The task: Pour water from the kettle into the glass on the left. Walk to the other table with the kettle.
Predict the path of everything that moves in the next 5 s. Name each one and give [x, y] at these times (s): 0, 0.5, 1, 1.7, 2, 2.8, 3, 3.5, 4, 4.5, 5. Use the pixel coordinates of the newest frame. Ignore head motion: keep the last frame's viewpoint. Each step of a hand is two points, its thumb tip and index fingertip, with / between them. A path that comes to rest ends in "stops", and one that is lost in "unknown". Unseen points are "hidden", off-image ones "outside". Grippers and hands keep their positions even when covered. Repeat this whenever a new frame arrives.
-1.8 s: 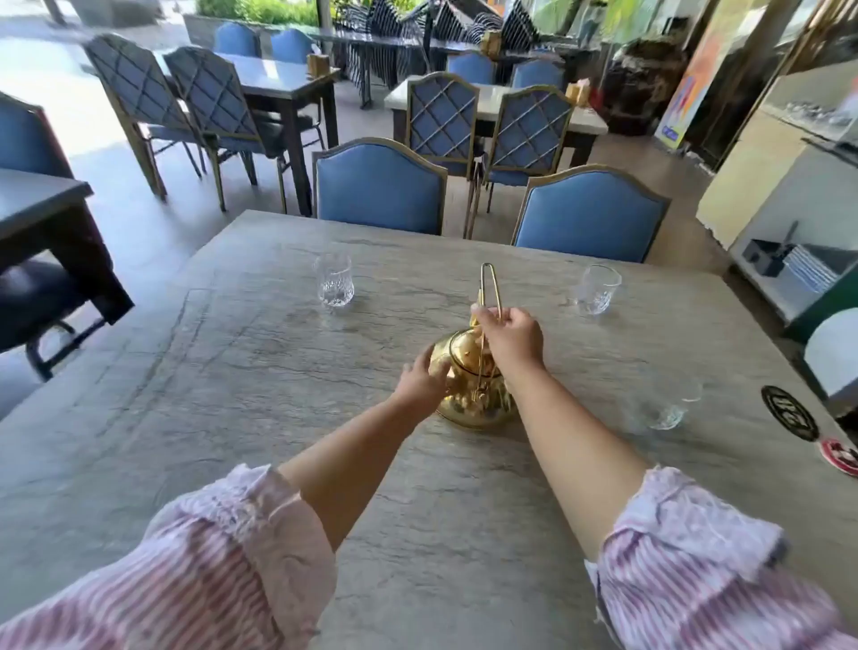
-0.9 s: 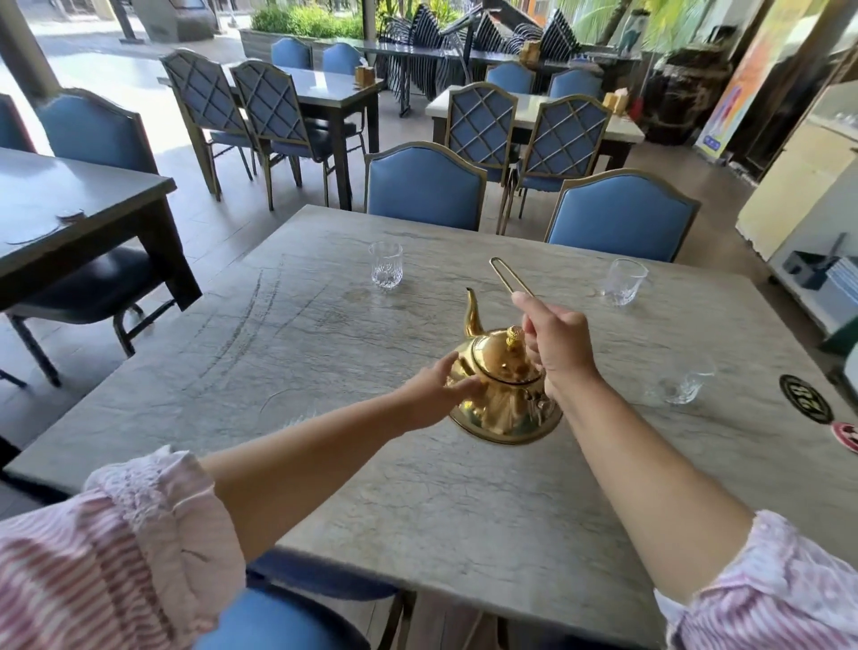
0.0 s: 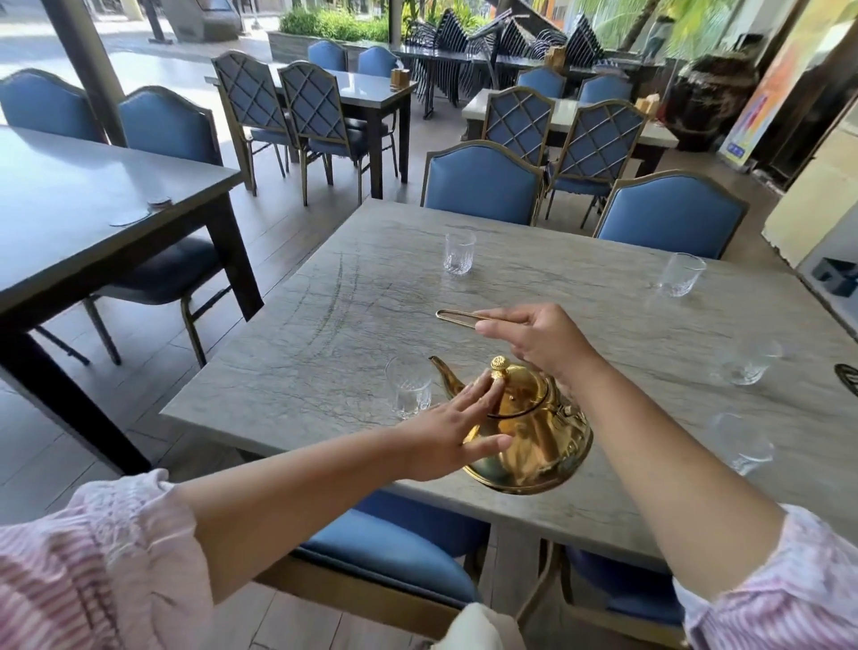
golden metal kettle: [523, 426] [511, 427] [512, 423] [514, 420] [515, 419] [528, 404] [519, 418] [515, 432] [545, 480] [586, 496] [525, 452]
left hand: [510, 443]/[506, 377] [496, 447]/[488, 379] [493, 442]/[487, 375] [493, 437]/[485, 372] [493, 436]/[486, 372] [506, 423]/[499, 356] [498, 434]/[494, 369] [500, 451]/[500, 381] [540, 491]/[552, 417] [583, 499]/[589, 427] [518, 441]/[519, 369]
right hand: [479, 324]/[474, 317] [443, 331]/[441, 327] [436, 327]/[436, 328] [434, 327]/[432, 327] [434, 328]/[433, 329] [442, 307]/[439, 305] [440, 318]/[440, 319] [476, 322]/[477, 332] [564, 352]/[581, 399] [595, 358]/[618, 408] [521, 281]/[545, 330]

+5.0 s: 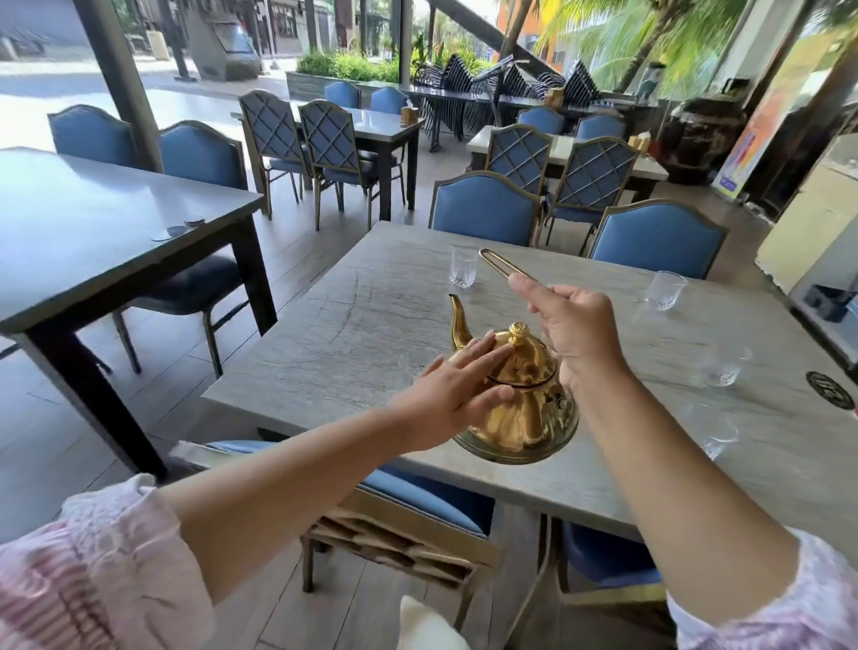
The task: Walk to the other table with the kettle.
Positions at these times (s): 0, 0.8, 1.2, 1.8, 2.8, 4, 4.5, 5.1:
golden metal kettle: [516, 398] [196, 340] [206, 300] [258, 254] [372, 237] [410, 235] [412, 231] [414, 225]
left hand: [511, 389]/[512, 341] [196, 330]/[228, 292] [203, 293]/[234, 266] [257, 256]/[287, 239] [371, 240]/[398, 233] [402, 237]/[436, 229] [402, 223]/[437, 225] [409, 220]/[440, 219]
right hand: [512, 268]/[530, 303] [201, 218]/[202, 250] [213, 206]/[215, 229] [280, 191]/[275, 205] [411, 200]/[396, 210] [451, 200]/[464, 206] [451, 199]/[465, 206] [452, 190]/[462, 194]

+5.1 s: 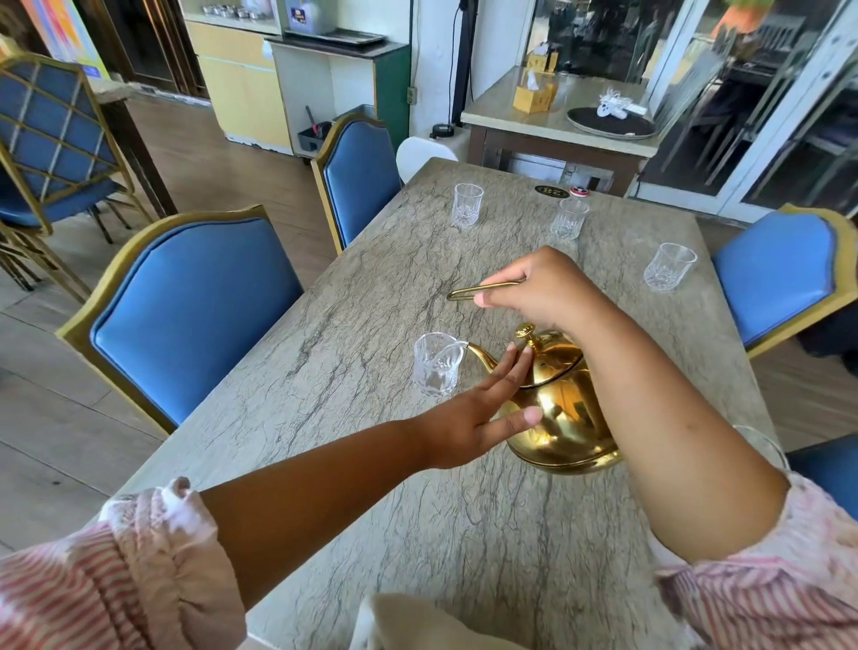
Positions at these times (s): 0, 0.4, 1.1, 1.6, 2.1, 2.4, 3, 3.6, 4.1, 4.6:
golden metal kettle: [559, 402] [564, 397] [549, 404] [538, 413] [535, 433] [520, 471] [245, 527] outside outside outside
left hand: [536, 411]/[530, 347] [536, 400]/[535, 341] [523, 405]/[522, 352] [516, 409]/[515, 361] [523, 424]/[520, 376] [506, 473]/[495, 405] [230, 525]/[223, 461] outside outside outside
right hand: [473, 295]/[475, 285] [474, 287]/[478, 276] [462, 304]/[466, 291] [464, 309]/[471, 293] [501, 324]/[520, 347] [484, 355]/[503, 381] [171, 413]/[200, 448] outside outside outside

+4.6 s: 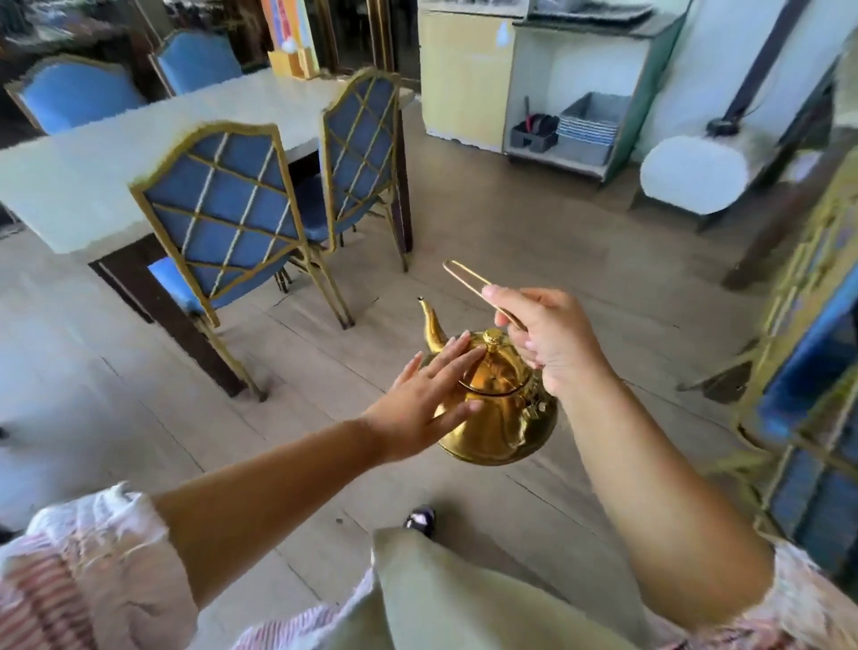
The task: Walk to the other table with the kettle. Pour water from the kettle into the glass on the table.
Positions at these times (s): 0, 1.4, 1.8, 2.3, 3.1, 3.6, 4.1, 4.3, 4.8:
golden metal kettle: [492, 401] [707, 154] [737, 113] [839, 97] outside outside outside outside outside
left hand: [481, 403]/[487, 346] [701, 159]/[723, 149] [734, 120]/[759, 114] [835, 98]/outside outside outside outside outside outside
right hand: [484, 284]/[500, 322] [748, 103]/[742, 117] [785, 73]/[776, 78] outside outside outside outside outside outside

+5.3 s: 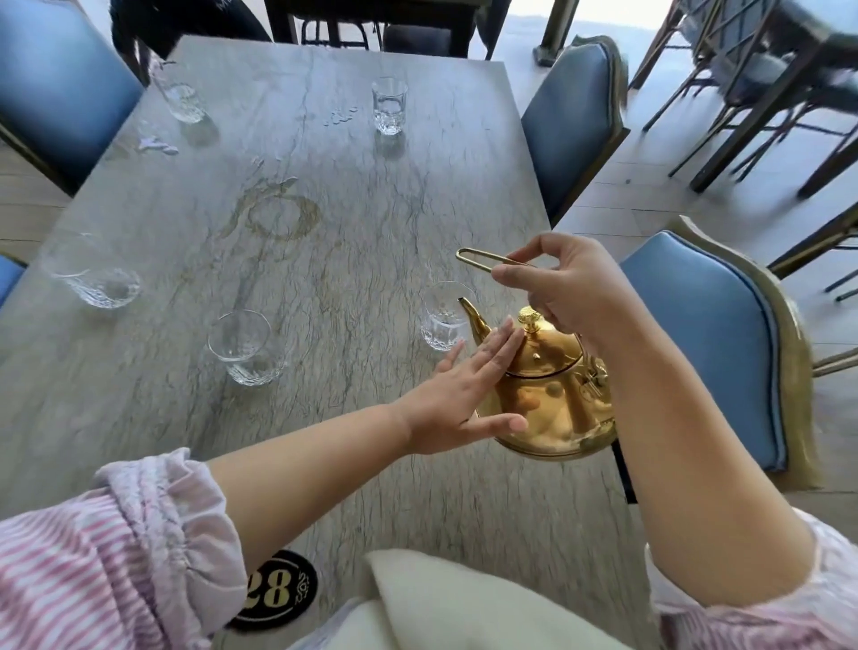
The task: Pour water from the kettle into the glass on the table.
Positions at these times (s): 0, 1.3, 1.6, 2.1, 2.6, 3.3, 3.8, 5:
golden metal kettle: [548, 389] [570, 384] [575, 384] [579, 379] [583, 375] [566, 407] [546, 477] outside
left hand: [529, 418]/[520, 326] [553, 422]/[538, 321] [557, 420]/[542, 321] [564, 415]/[547, 313] [571, 411]/[551, 309] [552, 437]/[537, 333] [546, 500]/[537, 395] outside/[137, 579]
right hand: [492, 264]/[504, 260] [481, 268]/[494, 265] [485, 269]/[498, 265] [485, 259]/[498, 256] [487, 253]/[500, 249] [506, 276]/[516, 274] [548, 357]/[554, 348] [26, 577]/[53, 578]

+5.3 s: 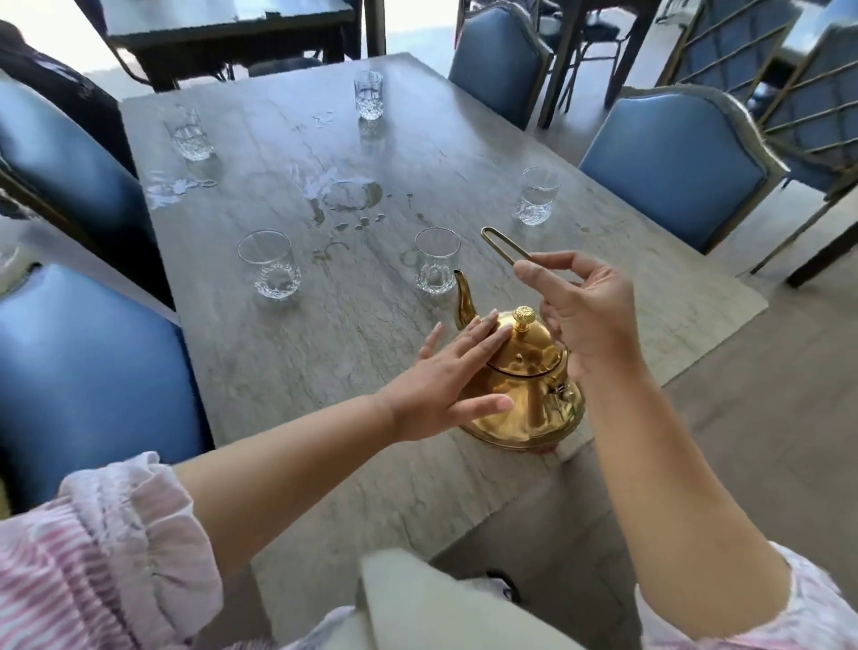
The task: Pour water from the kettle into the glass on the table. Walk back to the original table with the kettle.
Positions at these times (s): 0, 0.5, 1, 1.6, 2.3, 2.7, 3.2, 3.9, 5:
golden metal kettle: [520, 385] [459, 380] [481, 313] [497, 273] [500, 267] [504, 262] [504, 253] [511, 252] [474, 311]
left hand: [513, 397]/[512, 320] [443, 396]/[469, 323] [457, 321]/[479, 258] [472, 273]/[481, 229] [476, 265]/[485, 223] [482, 261]/[486, 217] [478, 251]/[486, 206] [483, 250]/[491, 211] [463, 308]/[478, 254]
right hand: [519, 258]/[530, 261] [460, 267]/[479, 260] [451, 191]/[466, 190] [438, 177]/[448, 177] [433, 178]/[444, 175] [433, 175]/[442, 173] [430, 165]/[440, 163] [433, 170]/[441, 167] [466, 192]/[479, 183]

